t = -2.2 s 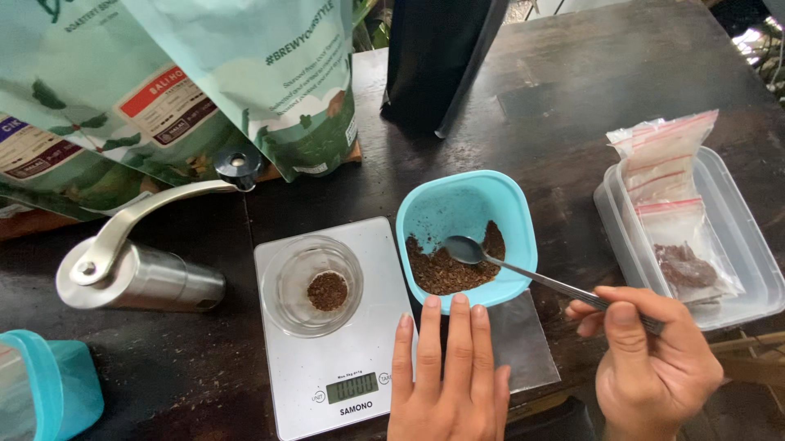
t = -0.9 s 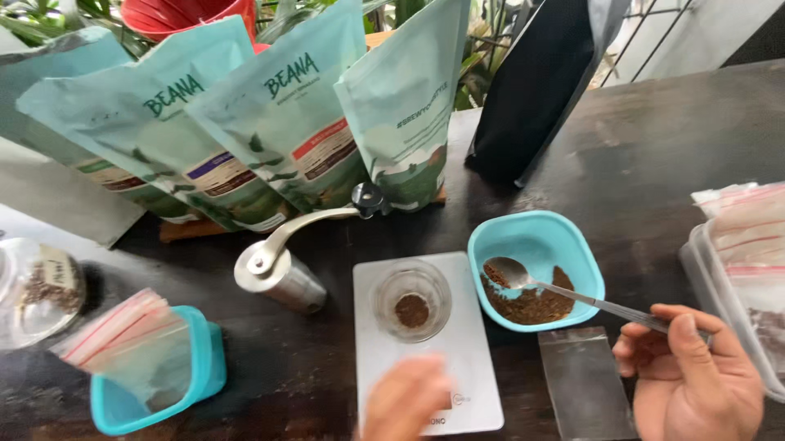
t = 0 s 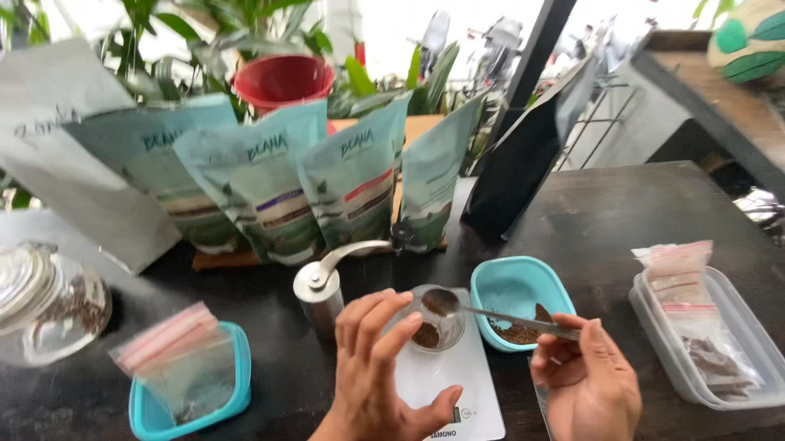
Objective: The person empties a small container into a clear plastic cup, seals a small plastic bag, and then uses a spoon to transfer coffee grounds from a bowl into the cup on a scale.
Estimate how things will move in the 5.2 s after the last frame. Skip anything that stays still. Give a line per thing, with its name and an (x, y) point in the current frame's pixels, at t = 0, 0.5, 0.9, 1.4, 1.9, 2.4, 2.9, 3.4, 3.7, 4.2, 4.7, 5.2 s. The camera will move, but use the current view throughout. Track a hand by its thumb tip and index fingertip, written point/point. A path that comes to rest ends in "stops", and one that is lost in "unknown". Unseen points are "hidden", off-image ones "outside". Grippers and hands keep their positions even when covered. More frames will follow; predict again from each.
metal spoon: (505, 318) (511, 316) (517, 308) (503, 305) (512, 328) (589, 322) (572, 307) (573, 307) (576, 311) (528, 302) (514, 311) (508, 319)
left hand: (456, 384)/(416, 318) (455, 393)/(398, 328) (396, 434)/(340, 365) (428, 373)/(397, 299) (438, 373)/(395, 275) (432, 355)/(403, 278) (422, 345)/(400, 281) (425, 348)/(402, 283) (429, 349)/(403, 278) (435, 356)/(404, 273) (437, 352)/(413, 276) (436, 352)/(415, 277)
right hand: (596, 320)/(558, 315) (600, 328)/(558, 316) (594, 309)/(557, 303) (582, 322)/(553, 312) (585, 358)/(564, 343) (683, 359)/(653, 348) (628, 301)/(605, 304) (641, 298)/(620, 305) (653, 309)/(633, 316) (616, 294)/(593, 302) (593, 310)/(572, 315) (587, 323)/(568, 326)

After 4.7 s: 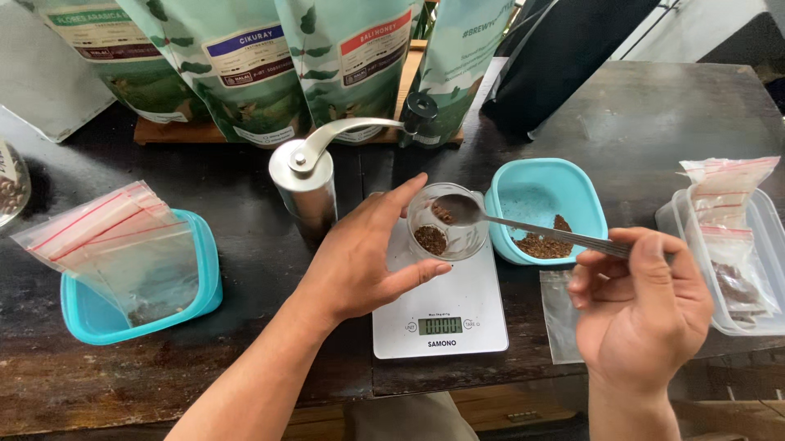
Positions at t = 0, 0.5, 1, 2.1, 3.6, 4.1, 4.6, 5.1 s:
metal spoon: (542, 230) (533, 239) (606, 224) (592, 237) (543, 239) (539, 239) (542, 242) (617, 226)
right hand: (651, 237)/(615, 241) (639, 252)/(606, 253) (731, 250)/(688, 244) (668, 237)/(643, 241) (646, 249)/(613, 250) (643, 256)/(610, 253) (650, 260)/(620, 254) (715, 247)/(676, 247)

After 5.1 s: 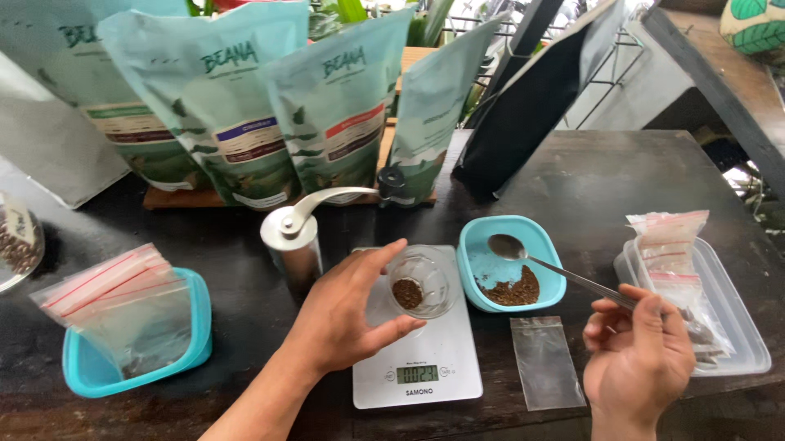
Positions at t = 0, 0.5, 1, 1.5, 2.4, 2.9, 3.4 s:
metal spoon: (570, 277) (557, 285) (551, 289) (555, 281) (494, 307) (560, 270) (538, 278)
right hand: (652, 295)/(623, 295) (626, 290)/(602, 289) (623, 290)/(592, 291) (646, 286)/(611, 289) (603, 357)/(577, 334) (649, 284)/(625, 285) (602, 279)/(575, 279)

